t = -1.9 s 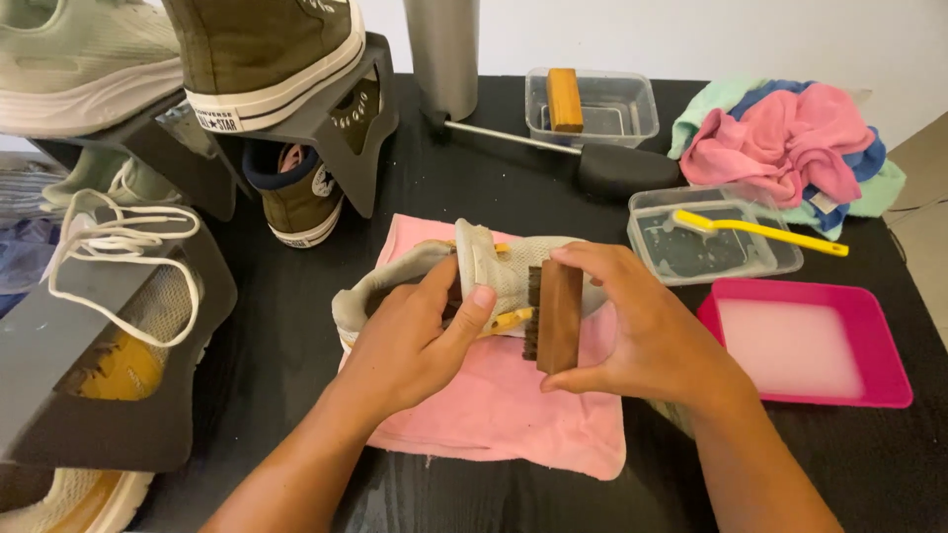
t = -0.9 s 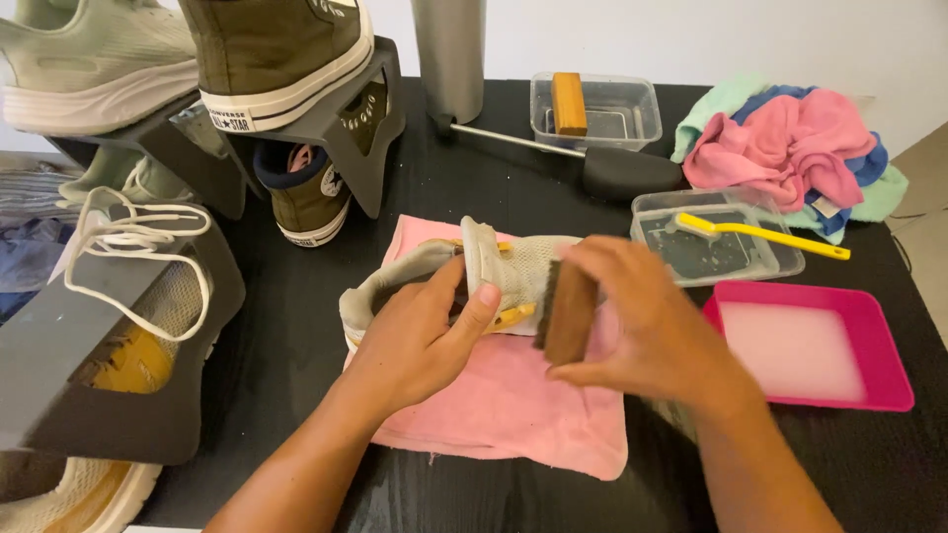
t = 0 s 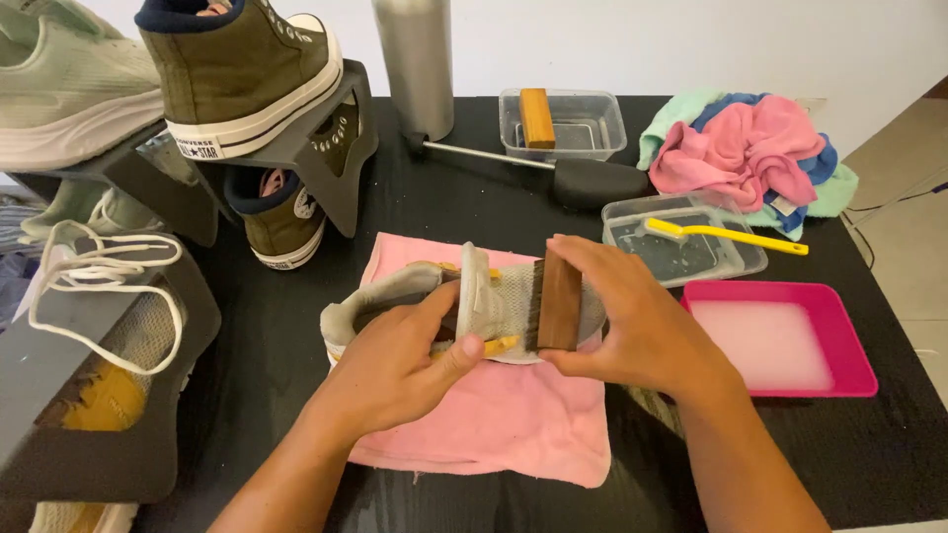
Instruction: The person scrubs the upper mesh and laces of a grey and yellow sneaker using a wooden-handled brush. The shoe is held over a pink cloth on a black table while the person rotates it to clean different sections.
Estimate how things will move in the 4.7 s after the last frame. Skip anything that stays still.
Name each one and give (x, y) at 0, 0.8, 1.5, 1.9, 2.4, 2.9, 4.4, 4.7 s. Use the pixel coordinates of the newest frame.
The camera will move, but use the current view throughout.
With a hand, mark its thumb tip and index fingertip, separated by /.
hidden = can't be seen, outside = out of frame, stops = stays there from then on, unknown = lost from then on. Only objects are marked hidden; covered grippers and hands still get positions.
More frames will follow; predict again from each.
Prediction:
grey and yellow mesh sneaker: (474, 308) (476, 307) (472, 311) (475, 317) (471, 314) (469, 309) (459, 295) (450, 295)
dark wooden scrub brush: (557, 301) (536, 313) (565, 339) (582, 338) (586, 310) (541, 319) (528, 336) (583, 287)
left hand: (481, 341)/(467, 327) (465, 326)/(476, 293) (465, 329)/(476, 296) (464, 327)/(469, 321) (463, 324)/(460, 333) (459, 308)/(443, 346) (460, 304)/(462, 318) (459, 306)/(468, 274)
right hand: (549, 363)/(551, 246) (530, 374)/(523, 262) (569, 394)/(535, 281) (589, 392)/(558, 276) (573, 370)/(564, 263) (545, 379)/(526, 269) (520, 401)/(507, 287) (564, 338)/(577, 238)

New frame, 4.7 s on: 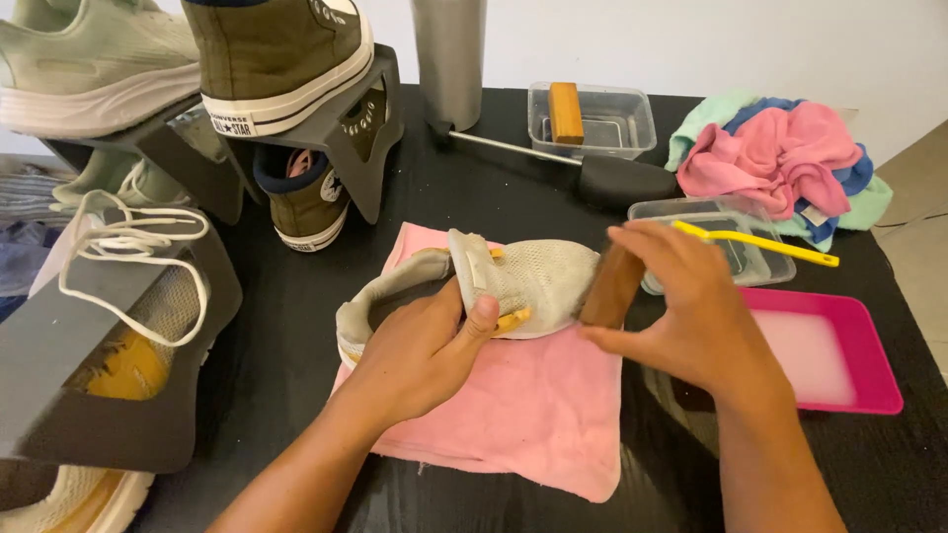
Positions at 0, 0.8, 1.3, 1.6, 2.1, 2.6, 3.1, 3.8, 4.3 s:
grey and yellow mesh sneaker: (478, 286) (489, 291) (499, 304) (500, 310) (504, 312) (511, 334) (505, 328) (502, 345) (504, 340)
dark wooden scrub brush: (612, 286) (560, 313) (563, 306) (568, 324) (572, 337) (570, 344) (566, 315) (590, 321) (591, 352)
flat pink cloth: (496, 370) (496, 370) (496, 370) (499, 383) (500, 389) (508, 397) (503, 388) (497, 407) (503, 391)
left hand: (490, 296)/(495, 266) (506, 321)/(495, 315) (522, 398)/(521, 317) (519, 465)/(524, 318) (514, 442)/(524, 309) (501, 414)/(485, 367) (506, 407)/(501, 360) (493, 424)/(486, 378) (490, 412)/(501, 385)
right hand: (589, 336)/(609, 235) (549, 375)/(550, 265) (550, 366)/(554, 255) (559, 386)/(552, 267) (574, 404)/(567, 250) (577, 420)/(577, 251) (565, 386)/(583, 232) (581, 384)/(577, 266) (584, 426)/(563, 287)

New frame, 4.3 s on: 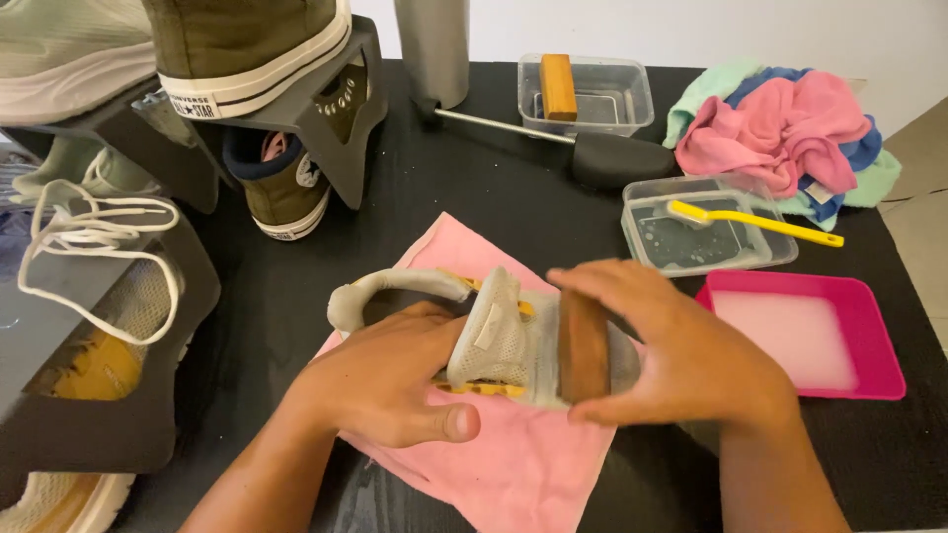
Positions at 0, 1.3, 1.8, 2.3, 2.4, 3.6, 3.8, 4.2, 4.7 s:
dark wooden scrub brush: (582, 345) (554, 363) (573, 325) (570, 352) (565, 376) (593, 368) (609, 326) (620, 345) (638, 351)
left hand: (464, 421)/(486, 381) (476, 419)/(484, 366) (479, 411)/(481, 363) (473, 404)/(480, 371) (477, 405)/(490, 364) (479, 389)/(473, 371) (480, 386)/(476, 360) (489, 360)/(481, 355) (487, 357)/(471, 370)
right hand: (575, 421)/(553, 277) (558, 444)/(529, 276) (558, 400)/(569, 243) (570, 425)/(557, 274) (559, 453)/(525, 306) (587, 439)/(556, 295) (587, 402)/(590, 262) (596, 418)/(591, 274) (632, 442)/(617, 276)

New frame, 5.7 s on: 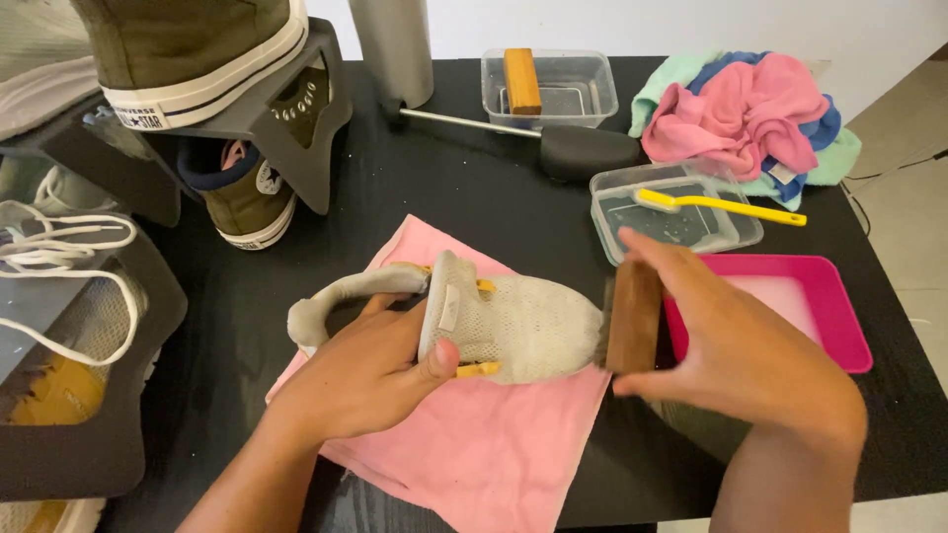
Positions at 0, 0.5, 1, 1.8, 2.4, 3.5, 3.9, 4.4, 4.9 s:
dark wooden scrub brush: (633, 315) (627, 342) (610, 313) (576, 290) (549, 305) (524, 305) (519, 308) (529, 303) (532, 333)
left hand: (454, 343)/(445, 375) (454, 349)/(463, 358) (456, 343)/(460, 365) (458, 358)/(466, 363) (452, 361)/(472, 359) (450, 373)/(443, 358) (445, 371)/(466, 328) (454, 370)/(449, 350) (451, 380)/(436, 364)
right hand: (615, 401)/(629, 236) (634, 430)/(602, 269) (592, 385)/(586, 243) (557, 352)/(567, 228) (540, 367)/(534, 242) (515, 375)/(526, 235) (509, 387)/(527, 231) (518, 373)/(532, 232) (534, 409)/(517, 262)

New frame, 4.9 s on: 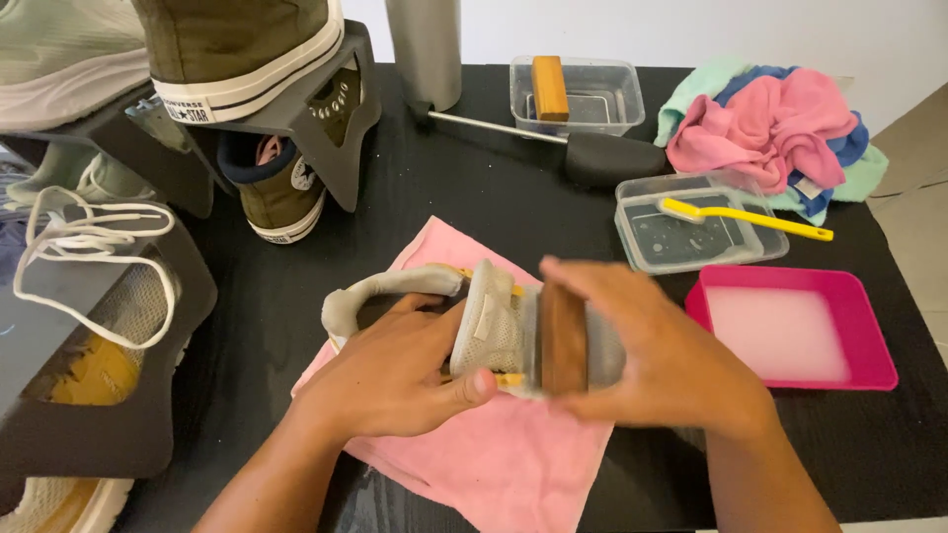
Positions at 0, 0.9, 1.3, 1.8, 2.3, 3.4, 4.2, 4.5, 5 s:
grey and yellow mesh sneaker: (481, 326) (477, 326) (474, 328) (476, 321) (477, 320) (477, 323) (481, 327) (477, 326) (483, 349)
dark wooden scrub brush: (561, 338) (579, 335) (601, 322) (549, 351) (591, 343) (644, 306) (576, 353) (597, 344) (581, 335)
left hand: (489, 379)/(465, 364) (500, 366)/(496, 316) (499, 362)/(508, 289) (497, 340)/(495, 305) (489, 336)/(498, 287) (489, 343)/(495, 303) (495, 369)/(480, 355) (491, 370)/(476, 356) (480, 425)/(465, 375)
right hand: (560, 413)/(549, 267) (578, 402)/(561, 268) (588, 383)/(582, 255) (547, 419)/(524, 282) (582, 401)/(561, 284) (626, 368)/(624, 248) (574, 412)/(548, 297) (593, 413)/(572, 288) (612, 382)/(544, 291)

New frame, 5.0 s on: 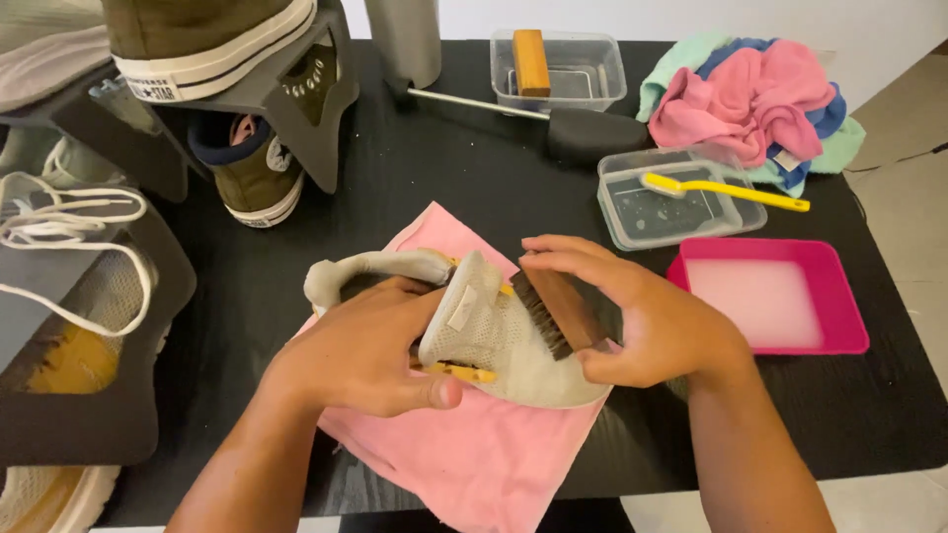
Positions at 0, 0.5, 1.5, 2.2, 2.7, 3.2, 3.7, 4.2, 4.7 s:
dark wooden scrub brush: (560, 306) (545, 285) (572, 290) (545, 275) (576, 291) (580, 295) (556, 272) (528, 290) (518, 290)
left hand: (459, 394)/(447, 349) (462, 385)/(464, 331) (473, 383)/(466, 362) (469, 380)/(472, 351) (464, 387)/(487, 320) (457, 379)/(450, 360) (435, 295)/(413, 340) (435, 296)/(423, 333) (437, 296)/(415, 333)
right hand: (591, 351)/(523, 264) (558, 316)/(544, 244) (585, 313)/(572, 261) (559, 302)/(543, 253) (588, 324)/(570, 282) (609, 319)/(571, 292) (580, 296)/(567, 238) (547, 323)/(524, 266) (535, 329)/(520, 268)

